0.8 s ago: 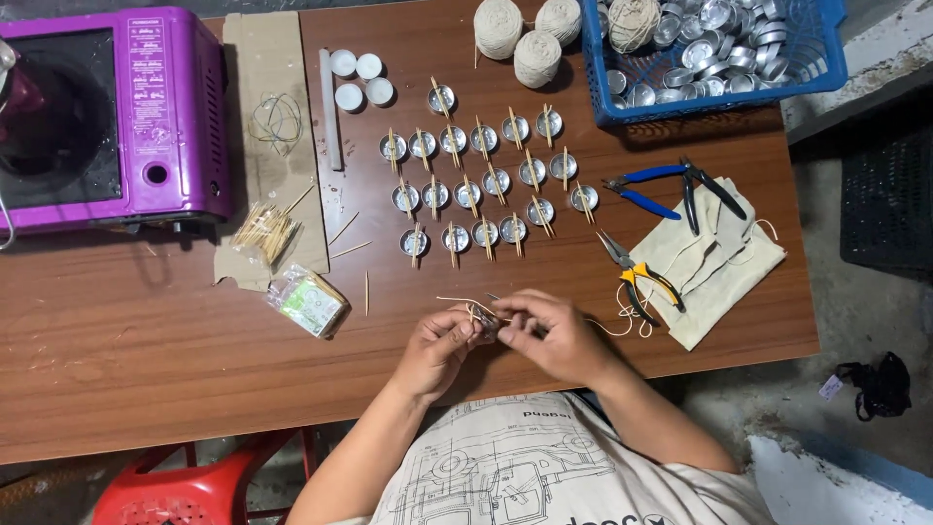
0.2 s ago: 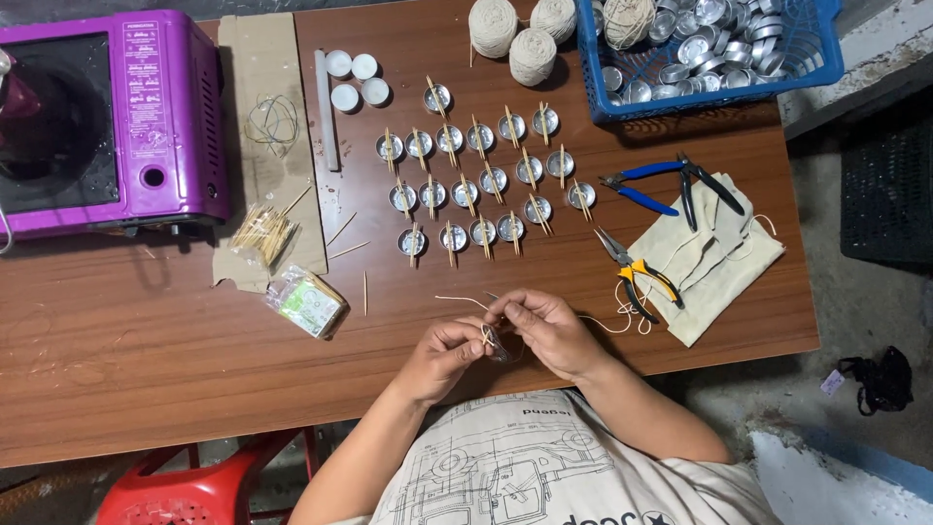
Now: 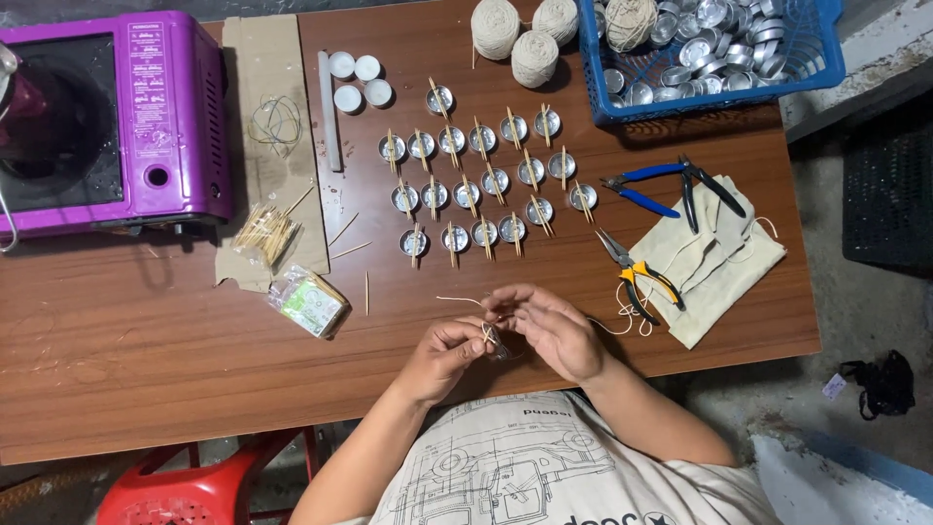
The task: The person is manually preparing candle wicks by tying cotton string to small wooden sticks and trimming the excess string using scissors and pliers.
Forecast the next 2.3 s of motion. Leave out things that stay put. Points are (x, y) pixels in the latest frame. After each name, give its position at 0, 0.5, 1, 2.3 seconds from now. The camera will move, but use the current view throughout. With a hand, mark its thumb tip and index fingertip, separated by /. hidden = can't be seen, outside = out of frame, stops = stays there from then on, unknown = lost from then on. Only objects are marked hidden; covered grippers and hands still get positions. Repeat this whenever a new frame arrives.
small metal tealight cup with wick and wooden sticks: (491, 338) (483, 322) (469, 321) (484, 318)
left hand: (491, 343)/(495, 352) (484, 328)/(490, 337) (469, 322)/(477, 328) (477, 319)/(483, 321)
right hand: (529, 307)/(493, 291) (498, 339)/(493, 334) (537, 316)/(517, 312) (504, 324)/(487, 318)

